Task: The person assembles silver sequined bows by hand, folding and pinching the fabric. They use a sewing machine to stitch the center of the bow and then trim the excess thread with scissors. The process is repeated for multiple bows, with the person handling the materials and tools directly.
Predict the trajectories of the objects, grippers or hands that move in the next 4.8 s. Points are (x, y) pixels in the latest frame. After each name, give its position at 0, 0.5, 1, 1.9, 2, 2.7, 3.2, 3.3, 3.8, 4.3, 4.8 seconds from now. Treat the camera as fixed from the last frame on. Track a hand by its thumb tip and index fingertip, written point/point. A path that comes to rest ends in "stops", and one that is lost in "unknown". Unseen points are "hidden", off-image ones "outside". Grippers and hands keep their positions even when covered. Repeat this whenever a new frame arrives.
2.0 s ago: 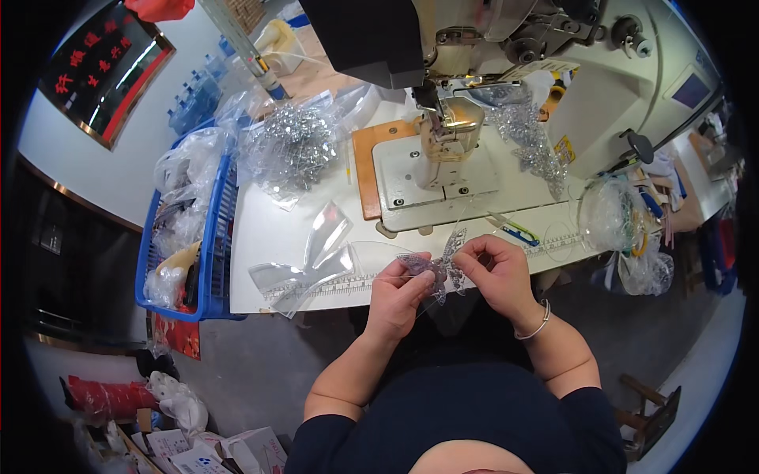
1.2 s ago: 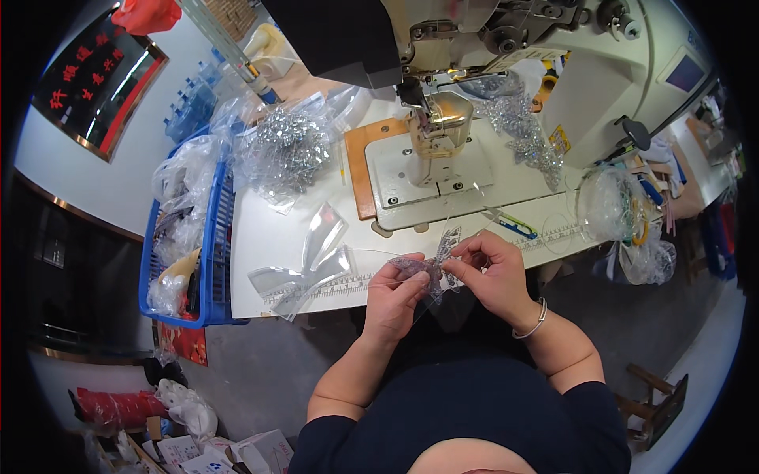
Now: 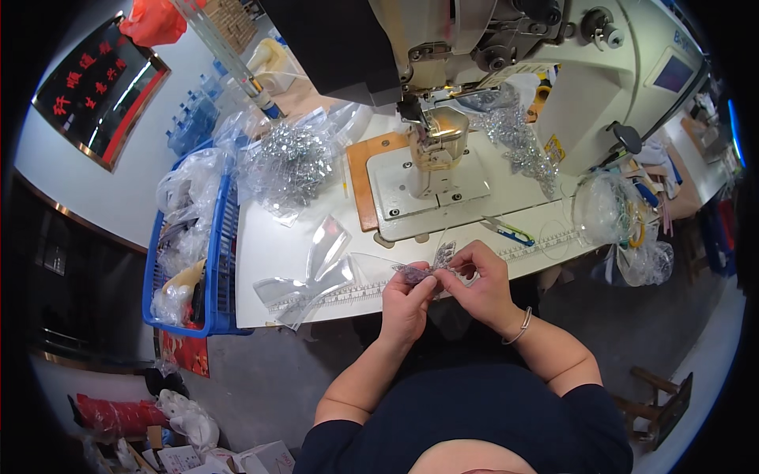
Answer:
silver sequined bow with clear plastic backing: (434, 271) (424, 268) (428, 261) (405, 256) (405, 257) (420, 263) (436, 272) (434, 273) (432, 270) (448, 270) (440, 261)
left hand: (430, 281)/(424, 264) (416, 272)/(410, 258) (420, 262)/(411, 251) (398, 263)/(391, 255) (401, 262)/(392, 252) (414, 265)/(403, 256) (426, 292)/(431, 289) (430, 296)/(437, 293) (426, 294)/(435, 289) (405, 283)/(418, 252) (431, 265)/(437, 249)
right hand: (441, 275)/(456, 266) (484, 254)/(469, 241) (464, 253)/(449, 252) (482, 304)/(432, 278) (457, 312)/(438, 270) (436, 267)/(433, 254) (448, 310)/(434, 273) (447, 304)/(434, 273) (439, 280)/(427, 274) (452, 264)/(454, 266) (442, 262)/(428, 242)

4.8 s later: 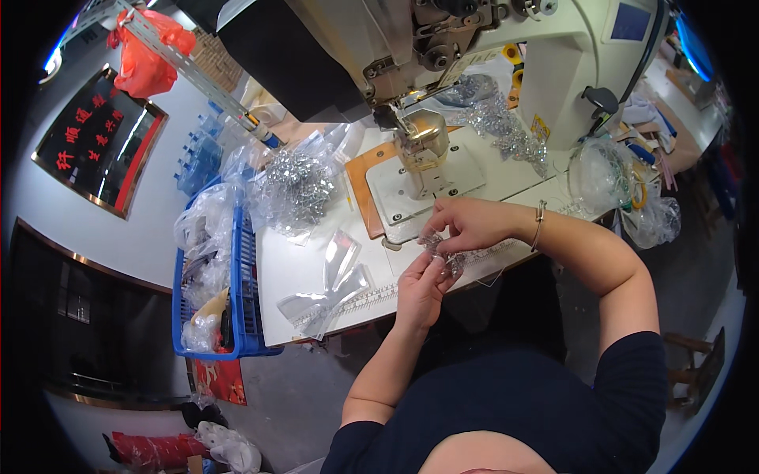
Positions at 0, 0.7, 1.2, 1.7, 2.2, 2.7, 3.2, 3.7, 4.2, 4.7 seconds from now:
silver sequined bow with clear plastic backing: (444, 255) (438, 257) (438, 253) (433, 253) (438, 257) (439, 255) (435, 255) (434, 255) (437, 269) (431, 256)
left hand: (436, 260)/(440, 244) (430, 271)/(425, 251) (427, 265)/(428, 248) (431, 264)/(430, 246) (415, 270)/(417, 245) (413, 269)/(416, 244) (432, 264)/(417, 246) (431, 264)/(417, 251) (428, 274)/(414, 256) (427, 266)/(416, 250)
right hand: (444, 254)/(429, 238) (501, 241)/(470, 220) (455, 249)/(460, 246) (455, 263)/(459, 255) (452, 260)/(465, 254) (451, 258)/(466, 255) (448, 262)/(464, 256) (445, 270)/(459, 263) (473, 263)/(452, 244) (447, 269)/(445, 252)

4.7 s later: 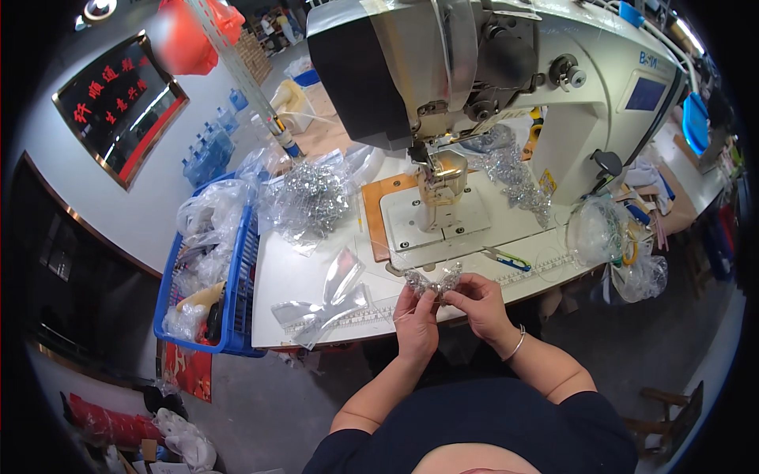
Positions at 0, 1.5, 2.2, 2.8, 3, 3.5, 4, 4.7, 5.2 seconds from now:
silver sequined bow with clear plastic backing: (434, 284) (429, 276) (445, 344) (440, 350) (439, 359) (441, 368) (452, 372) (448, 323) (444, 315)
left hand: (429, 293)/(421, 277) (392, 284)/(411, 264) (412, 352)/(421, 362) (412, 359)/(416, 363) (410, 365)/(412, 371) (410, 369)/(414, 383) (445, 361)/(453, 340) (435, 318)/(446, 308) (429, 312)/(442, 306)
right hand: (447, 298)/(448, 283) (447, 279)/(449, 262) (471, 343)/(470, 340) (469, 348)/(460, 349) (478, 364)/(462, 365) (485, 365)/(476, 377) (484, 370)/(478, 375) (461, 319)/(459, 295) (456, 309)/(460, 289)

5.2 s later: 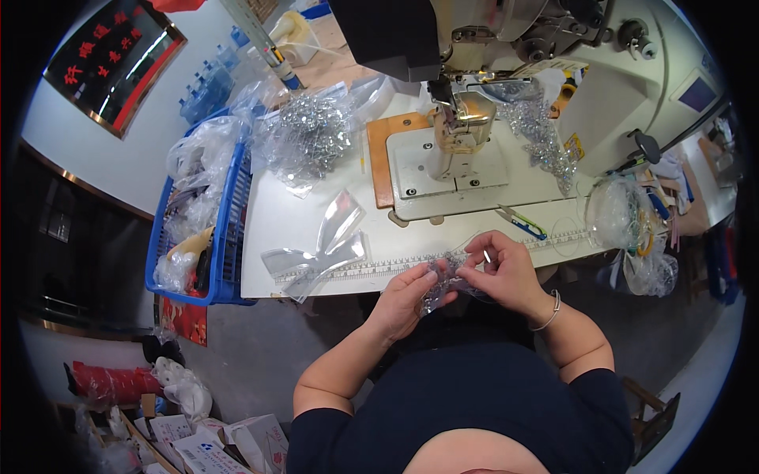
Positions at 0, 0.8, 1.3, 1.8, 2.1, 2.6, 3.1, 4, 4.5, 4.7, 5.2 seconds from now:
silver sequined bow with clear plastic backing: (448, 278) (443, 280) (443, 281) (446, 274) (440, 271) (436, 267) (435, 257) (445, 271) (456, 230) (454, 231) (460, 246)
left hand: (432, 273)/(447, 267) (426, 273)/(440, 266) (427, 276)/(441, 269) (434, 312)/(444, 262) (438, 292)/(439, 263) (437, 277)/(436, 266) (433, 261)/(435, 251) (439, 274)/(443, 269) (389, 257)/(422, 236) (386, 261)/(408, 224) (377, 255)/(441, 250)
right hand: (463, 274)/(469, 251) (460, 274)/(472, 247) (458, 271)/(466, 245) (462, 266)/(471, 248) (458, 266)/(466, 251) (458, 268)/(464, 248) (464, 263)/(459, 233) (472, 285)/(457, 282) (466, 230)/(465, 224) (467, 226)/(462, 225) (473, 237)/(470, 239)

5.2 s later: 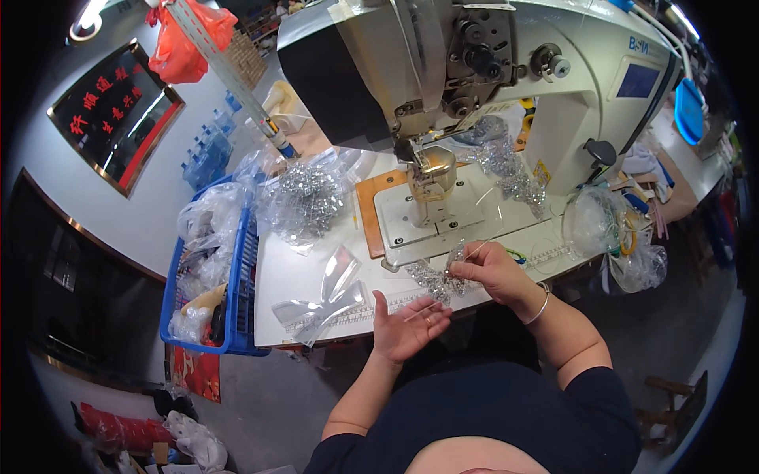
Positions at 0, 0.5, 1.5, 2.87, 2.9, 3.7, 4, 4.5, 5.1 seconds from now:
silver sequined bow with clear plastic backing: (442, 278) (442, 277) (442, 278) (438, 298) (437, 298) (431, 293) (427, 290) (425, 303) (428, 301)
left hand: (373, 296)/(431, 286) (438, 291)/(432, 268) (426, 298)/(423, 282) (419, 302)/(412, 291) (419, 302)/(412, 292) (416, 300)/(409, 292) (416, 300)/(407, 294) (410, 308)/(403, 297) (410, 305)/(403, 294)
right hand: (452, 269)/(451, 272) (450, 272)/(454, 272) (455, 275)/(454, 273) (451, 298)/(456, 293) (450, 297)/(457, 293) (453, 299)/(452, 288) (449, 295)/(451, 285) (450, 309)/(450, 297) (444, 310)/(441, 301)

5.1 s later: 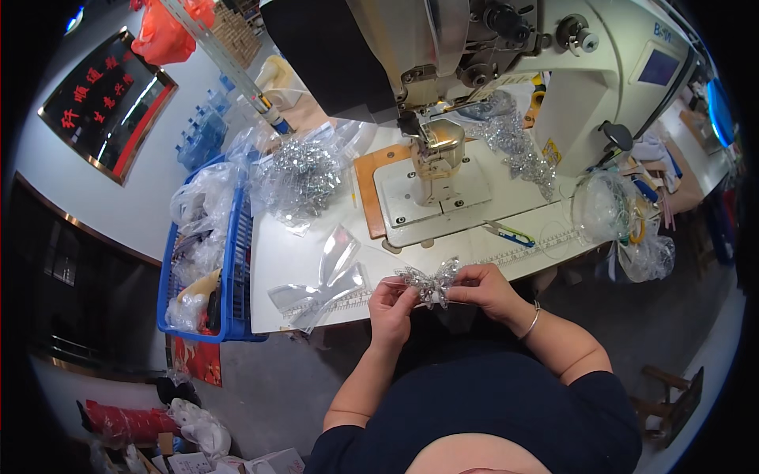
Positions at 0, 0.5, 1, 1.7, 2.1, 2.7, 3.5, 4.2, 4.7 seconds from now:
silver sequined bow with clear plastic backing: (432, 286) (436, 284) (435, 283) (446, 317) (444, 317) (443, 315) (423, 269) (430, 277) (442, 281)
left hand: (412, 290)/(405, 278) (418, 291)/(413, 281) (426, 297)/(412, 277) (430, 336)/(424, 336) (433, 329)/(433, 331) (434, 323)/(432, 332) (421, 281)/(411, 271) (432, 290)/(416, 283) (427, 299)/(425, 303)
right hand: (449, 296)/(445, 286) (453, 293)/(457, 286) (451, 292)/(452, 283) (469, 324)/(462, 323) (471, 324)/(461, 323) (466, 317)/(455, 315) (486, 241)/(471, 226) (455, 287)/(452, 266) (482, 228)/(454, 265)

